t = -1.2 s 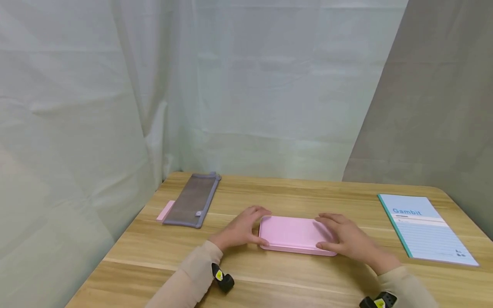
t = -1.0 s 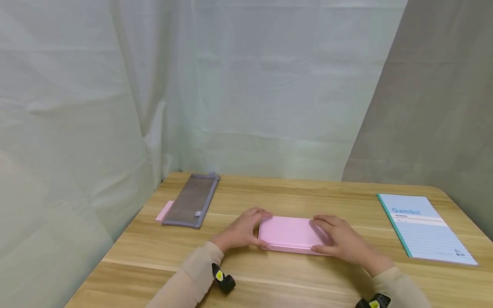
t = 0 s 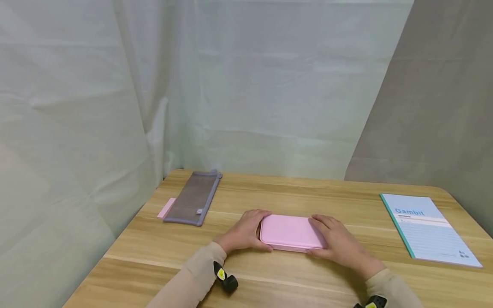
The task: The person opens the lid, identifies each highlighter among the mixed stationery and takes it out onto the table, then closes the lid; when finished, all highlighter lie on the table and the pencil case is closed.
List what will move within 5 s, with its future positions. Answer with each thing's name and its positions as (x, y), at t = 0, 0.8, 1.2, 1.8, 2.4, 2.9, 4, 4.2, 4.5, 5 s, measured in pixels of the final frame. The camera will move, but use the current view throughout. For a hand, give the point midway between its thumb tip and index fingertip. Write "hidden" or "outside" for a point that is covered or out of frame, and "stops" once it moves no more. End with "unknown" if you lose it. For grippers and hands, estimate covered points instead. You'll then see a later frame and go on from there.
right hand: (301, 236) (300, 236) (299, 235) (299, 235) (299, 235) (299, 234) (301, 226) (302, 225) (302, 220) (303, 209)

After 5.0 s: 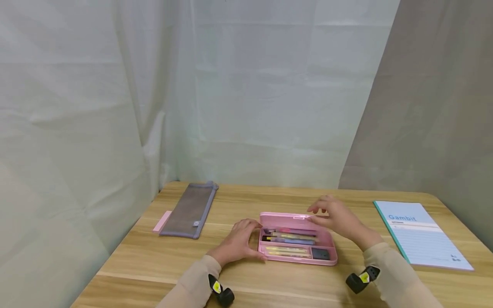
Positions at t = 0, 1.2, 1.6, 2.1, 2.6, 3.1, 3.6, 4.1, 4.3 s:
right hand: (301, 217) (305, 205) (304, 205) (301, 206) (297, 210) (296, 212) (296, 211) (301, 206) (307, 201)

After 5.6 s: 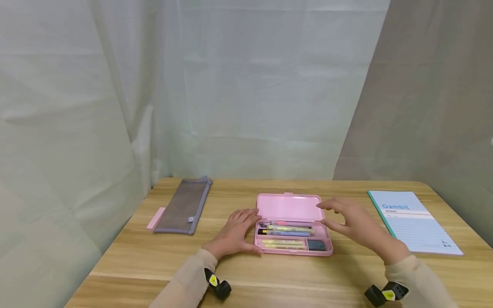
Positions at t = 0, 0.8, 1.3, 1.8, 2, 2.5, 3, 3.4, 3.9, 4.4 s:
pale yellow highlighter: (290, 228) (290, 228) (290, 228) (291, 229) (291, 229) (292, 229) (298, 224) (305, 221) (319, 215) (331, 217)
right hand: (311, 216) (308, 231) (304, 233) (304, 234) (304, 234) (305, 233) (310, 226) (316, 222) (329, 216) (341, 221)

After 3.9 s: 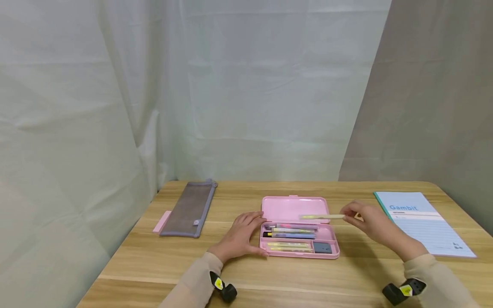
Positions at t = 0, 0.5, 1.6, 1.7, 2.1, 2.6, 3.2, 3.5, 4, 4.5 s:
pale yellow highlighter: (324, 216) (336, 219) (356, 229) stops
right hand: (334, 218) (348, 223) (366, 233) (366, 234) (370, 232) (374, 233) (370, 234) (370, 235) (370, 234) (369, 226)

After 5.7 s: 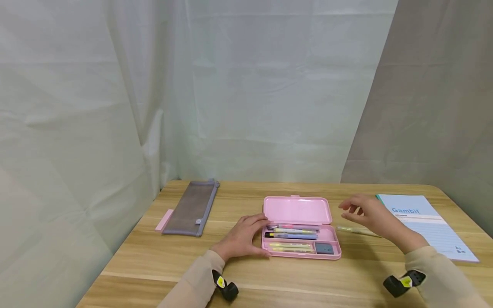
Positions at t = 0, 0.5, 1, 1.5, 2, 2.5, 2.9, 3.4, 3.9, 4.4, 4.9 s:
light blue highlighter: (296, 236) (296, 236) (296, 236) (296, 236) (296, 236) (296, 237) (299, 235) (305, 231) (316, 227) (328, 224) (340, 224)
right hand: (334, 213) (315, 225) (307, 235) (304, 240) (304, 240) (305, 239) (309, 237) (315, 234) (325, 231) (338, 228) (351, 231)

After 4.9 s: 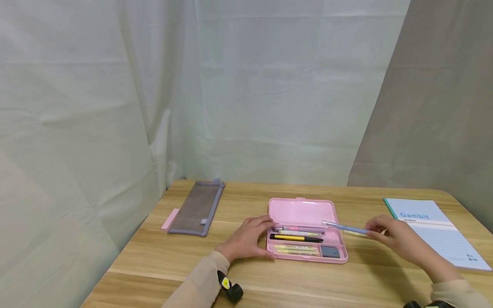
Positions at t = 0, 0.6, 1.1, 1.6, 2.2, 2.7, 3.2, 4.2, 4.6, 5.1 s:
light blue highlighter: (347, 228) (361, 235) (368, 239) (369, 243) (369, 243) (369, 243) (377, 246) stops
right hand: (358, 235) (375, 242) (382, 247) (382, 250) (381, 250) (381, 250) (378, 240) (340, 224) (325, 229) (316, 234)

